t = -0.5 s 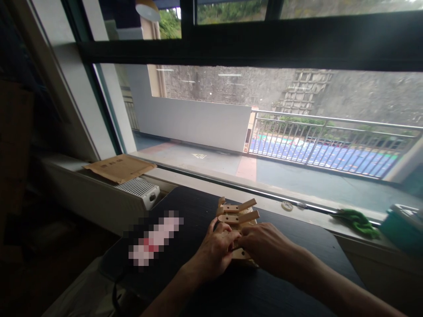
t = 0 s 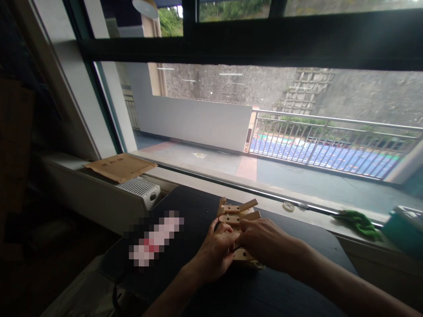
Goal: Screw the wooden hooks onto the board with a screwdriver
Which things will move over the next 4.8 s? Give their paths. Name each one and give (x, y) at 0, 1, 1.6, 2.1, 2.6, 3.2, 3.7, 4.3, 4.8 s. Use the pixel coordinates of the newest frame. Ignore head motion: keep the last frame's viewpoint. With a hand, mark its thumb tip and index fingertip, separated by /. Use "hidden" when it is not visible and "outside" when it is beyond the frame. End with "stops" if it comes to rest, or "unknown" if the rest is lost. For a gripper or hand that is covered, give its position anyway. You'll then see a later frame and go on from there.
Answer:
left hand: (230, 252)/(239, 251) (230, 251)/(237, 254) (230, 252)/(236, 254) (229, 251)/(236, 251) (230, 251)/(236, 252) (230, 252)/(236, 254) (231, 251)/(238, 254) (232, 253)/(234, 258) (232, 253)/(239, 252)
right hand: (244, 244)/(237, 251) (244, 246)/(236, 251) (242, 240)/(236, 247) (247, 238)/(238, 243) (246, 239)/(243, 243) (244, 240)/(246, 245) (244, 240)/(242, 244) stops

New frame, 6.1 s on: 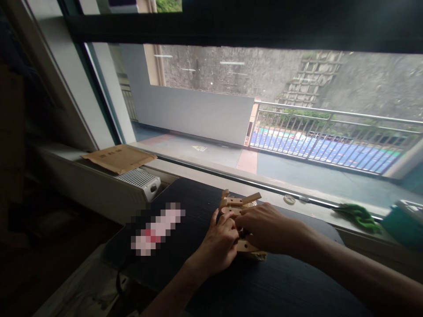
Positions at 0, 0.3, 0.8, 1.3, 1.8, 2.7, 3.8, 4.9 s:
left hand: (234, 244)/(241, 243) (234, 244)/(241, 244) (234, 244)/(242, 244) (233, 245)/(240, 247) (223, 245)/(225, 223) (235, 246)/(234, 243) stops
right hand: (248, 235)/(239, 235) (242, 230)/(242, 235) (242, 233)/(241, 236) (249, 232)/(249, 238) (249, 232)/(252, 239) (243, 230)/(243, 233) (243, 228)/(245, 231) (240, 228)/(246, 231)

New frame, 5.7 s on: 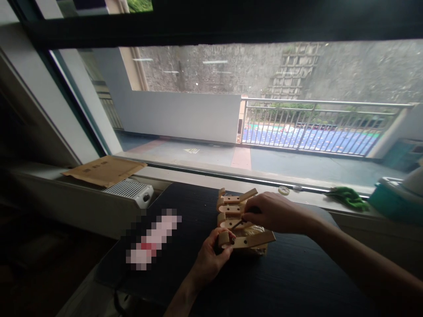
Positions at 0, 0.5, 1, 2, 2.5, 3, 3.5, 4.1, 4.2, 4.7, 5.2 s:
black-handled screwdriver: (246, 218) (255, 245) (254, 250) (251, 239) (237, 234) (237, 228) (240, 227) (236, 228) (235, 228) (235, 228) (234, 221)
right hand: (245, 218)/(249, 223) (257, 251)/(252, 244) (256, 253)/(250, 247) (258, 242)/(249, 243) (245, 231)/(239, 239) (244, 226)/(234, 228) (247, 224)/(238, 227) (242, 224)/(241, 228) (240, 226)/(240, 228) (240, 225)/(242, 229) (234, 220)/(232, 220)

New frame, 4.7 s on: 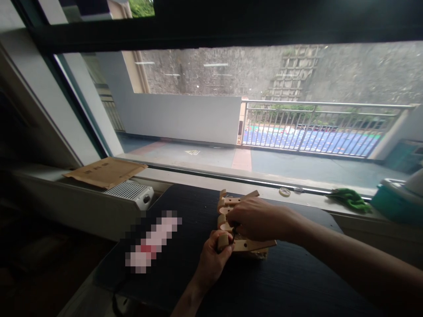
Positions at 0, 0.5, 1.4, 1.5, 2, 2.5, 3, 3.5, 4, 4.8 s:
black-handled screwdriver: (236, 229) (235, 222) (243, 207) stops
left hand: (233, 245)/(232, 242) (232, 249)/(231, 239) (235, 229)/(230, 217) (235, 228)/(231, 218) (238, 228)/(235, 219) (236, 229)/(235, 220) (236, 229)/(235, 218) (237, 228)/(235, 219) (236, 228)/(235, 219) (234, 229)/(232, 217)
right hand: (241, 226)/(242, 230) (234, 222)/(232, 221) (242, 201)/(234, 190) (243, 201)/(235, 189) (243, 201)/(234, 190) (240, 202)/(236, 192) (241, 202)/(236, 195) (240, 204)/(237, 199) (241, 205)/(238, 202) (240, 204)/(242, 206)

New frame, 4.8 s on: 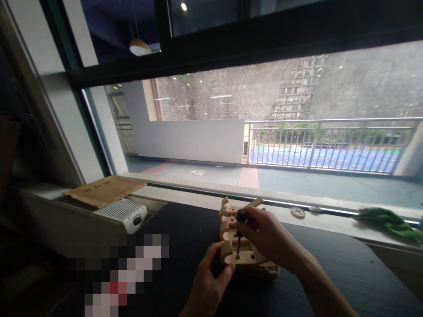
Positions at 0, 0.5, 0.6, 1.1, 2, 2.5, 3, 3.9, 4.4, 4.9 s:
right hand: (237, 225)/(240, 228) (236, 227)/(238, 228) (236, 227)/(234, 222) (237, 225)/(234, 215) (238, 221)/(230, 205) (239, 222)/(230, 211) (238, 223)/(236, 224) (236, 226)/(241, 233) (233, 227)/(241, 232) (233, 225)/(242, 229)

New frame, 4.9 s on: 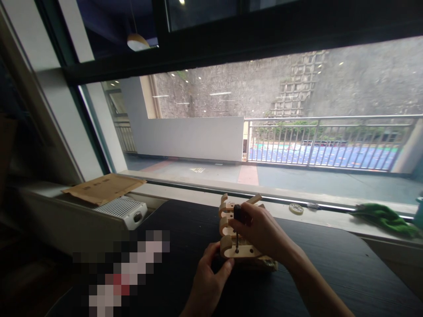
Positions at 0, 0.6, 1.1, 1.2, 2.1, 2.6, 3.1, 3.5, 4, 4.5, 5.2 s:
left hand: (232, 259)/(232, 246) (232, 259)/(232, 246) (233, 258)/(232, 247) (233, 258)/(232, 246) (232, 260)/(231, 247) (232, 260)/(231, 247) (233, 259)/(231, 247) (233, 259)/(232, 246) (233, 259)/(232, 247) (229, 263)/(232, 247) (202, 171)/(203, 168)
right hand: (232, 220)/(241, 225) (234, 217)/(238, 219) (234, 214)/(232, 210) (235, 217)/(230, 210) (231, 219)/(244, 224) (232, 220)/(240, 226) (235, 217)/(236, 221) (235, 217)/(235, 217) (234, 215)/(237, 218) stops

